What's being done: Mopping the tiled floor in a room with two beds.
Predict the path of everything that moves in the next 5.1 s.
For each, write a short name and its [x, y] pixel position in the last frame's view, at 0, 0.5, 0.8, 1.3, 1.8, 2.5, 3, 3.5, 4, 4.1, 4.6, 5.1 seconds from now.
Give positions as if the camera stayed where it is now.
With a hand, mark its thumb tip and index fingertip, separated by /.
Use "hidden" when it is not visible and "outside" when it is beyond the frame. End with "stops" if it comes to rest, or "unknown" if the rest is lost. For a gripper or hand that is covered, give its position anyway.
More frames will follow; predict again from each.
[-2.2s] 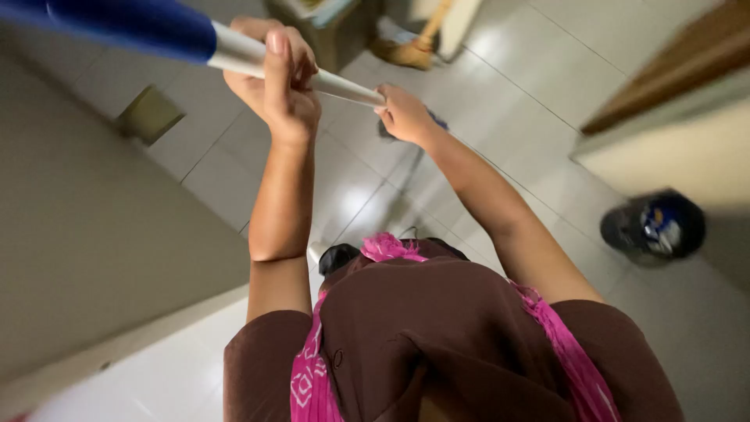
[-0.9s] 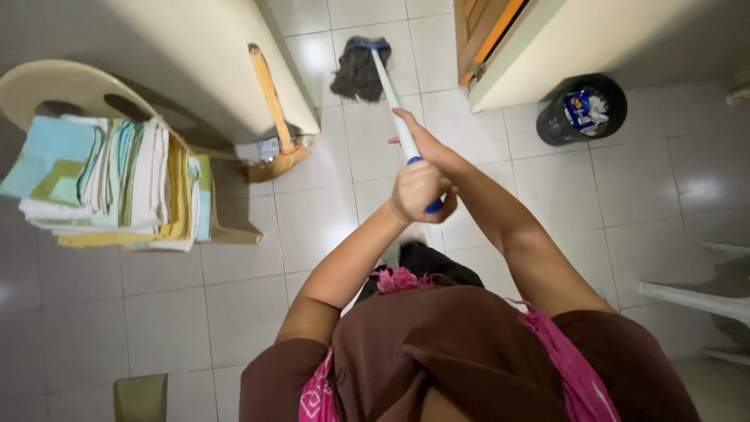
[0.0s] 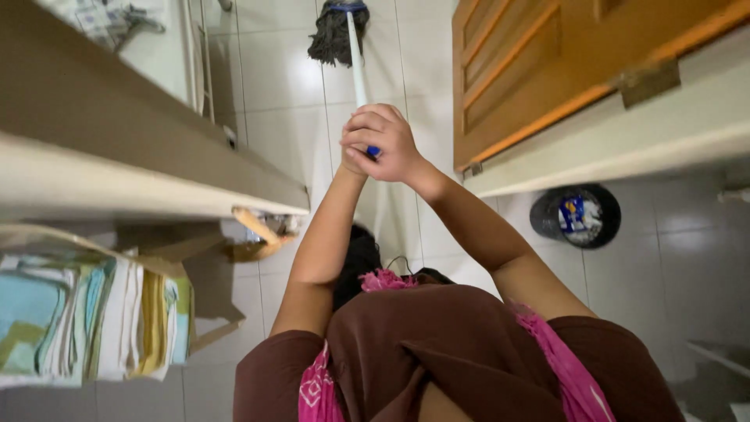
string mop with white and blue handle: [359, 76] outside outside outside outside outside outside outside outside outside outside outside
left hand: [390, 138]/[399, 125] outside outside outside outside outside outside outside outside outside outside outside
right hand: [350, 147]/[346, 142] outside outside outside outside outside outside outside outside outside outside outside

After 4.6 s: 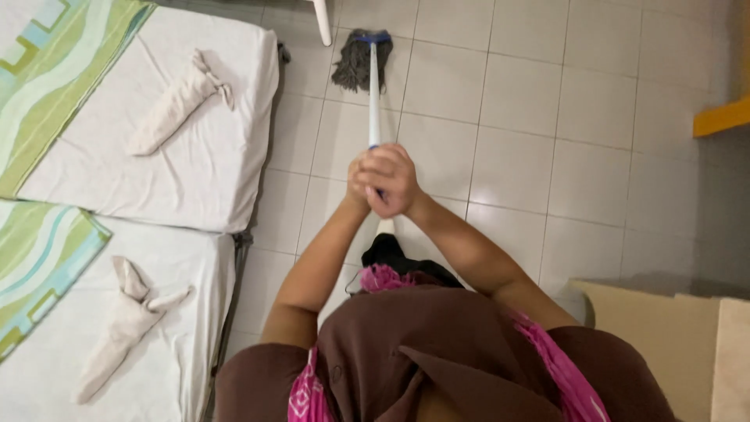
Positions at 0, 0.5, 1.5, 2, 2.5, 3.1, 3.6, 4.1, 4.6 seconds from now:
string mop with white and blue handle: [374, 100] outside outside outside outside outside outside [329, 89] [289, 174]
left hand: [388, 149]/[395, 145] [396, 57]/[397, 50] outside outside outside outside [390, 67]/[393, 67] [364, 167]/[361, 164] [322, 237]/[328, 235]
right hand: [369, 185]/[358, 179] [375, 60]/[363, 50] outside outside outside outside [345, 53]/[340, 39] [312, 174]/[305, 163] [256, 278]/[259, 254]

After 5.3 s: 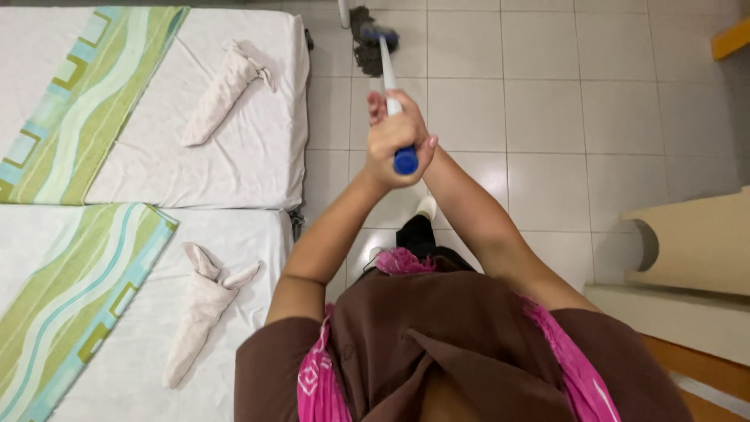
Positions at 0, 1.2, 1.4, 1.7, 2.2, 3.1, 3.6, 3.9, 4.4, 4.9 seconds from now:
string mop with white and blue handle: [390, 84] [440, 27] outside outside outside outside outside outside outside outside
left hand: [431, 134]/[413, 147] [479, 61]/[467, 68] [488, 40]/[480, 42] [462, 31]/[458, 31] outside outside outside outside outside outside
right hand: [389, 89]/[374, 100] [427, 55]/[409, 68] [434, 30]/[416, 46] [438, 28]/[438, 31] outside outside outside outside outside outside

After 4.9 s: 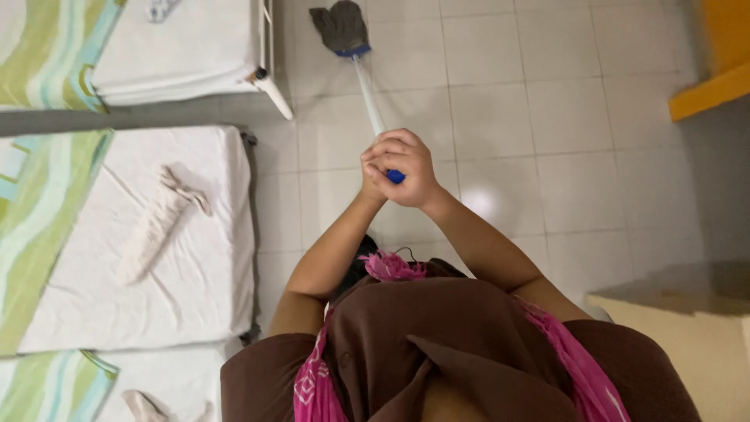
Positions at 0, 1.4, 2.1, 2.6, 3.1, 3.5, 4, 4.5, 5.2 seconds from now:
string mop with white and blue handle: [369, 103] outside [420, 347] [418, 183] [383, 43] outside outside outside [508, 62]
left hand: [402, 155]/[401, 154] outside [441, 367]/[445, 372] [444, 226]/[441, 224] [412, 101]/[414, 101] [407, 21]/[403, 18] outside outside [540, 130]/[537, 118]
right hand: [366, 166]/[374, 169] outside outside [419, 262]/[420, 263] [387, 107]/[387, 107] outside outside outside [525, 121]/[524, 119]

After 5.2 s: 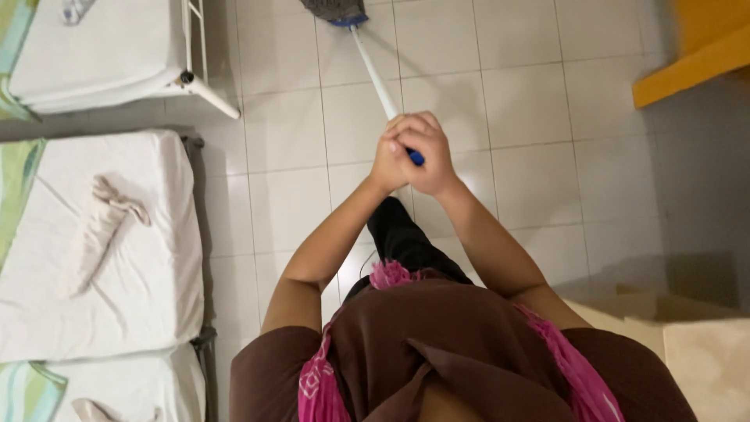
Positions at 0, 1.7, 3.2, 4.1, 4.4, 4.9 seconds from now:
string mop with white and blue handle: [376, 80] [402, 420] [372, 392] [329, 266] [338, 179] [348, 37]
left hand: [426, 148]/[424, 135] [439, 415]/outside [417, 410]/[410, 417] [353, 267]/[357, 263] [357, 195]/[362, 188] [376, 91]/[379, 84]

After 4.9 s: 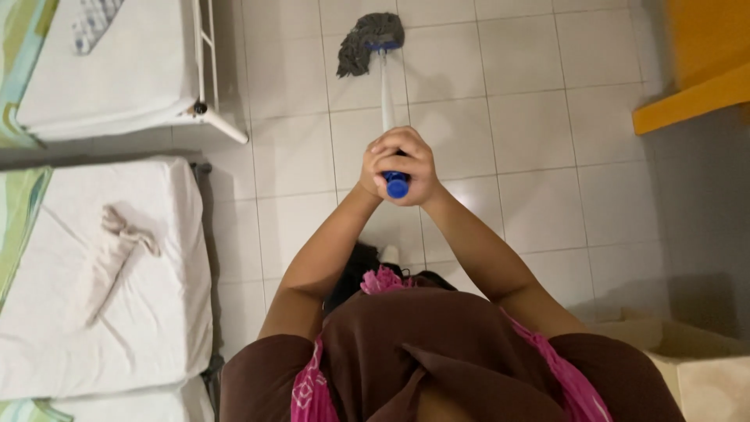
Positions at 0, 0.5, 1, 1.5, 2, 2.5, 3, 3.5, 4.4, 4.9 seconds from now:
string mop with white and blue handle: [387, 101] outside outside outside [453, 38] [469, 155] [499, 270] [498, 348] outside outside
left hand: [407, 145]/[411, 138] [411, 35]/[412, 29] outside [452, 45]/[454, 39] [475, 103]/[474, 92] [486, 206]/[489, 190] [524, 295]/[528, 292] [518, 373]/[520, 358] outside outside
right hand: [375, 173]/[378, 168] [383, 18]/[388, 11] outside [442, 46]/[446, 35] [466, 112]/[472, 102] [482, 236]/[487, 229] [519, 355]/[522, 348] outside outside outside

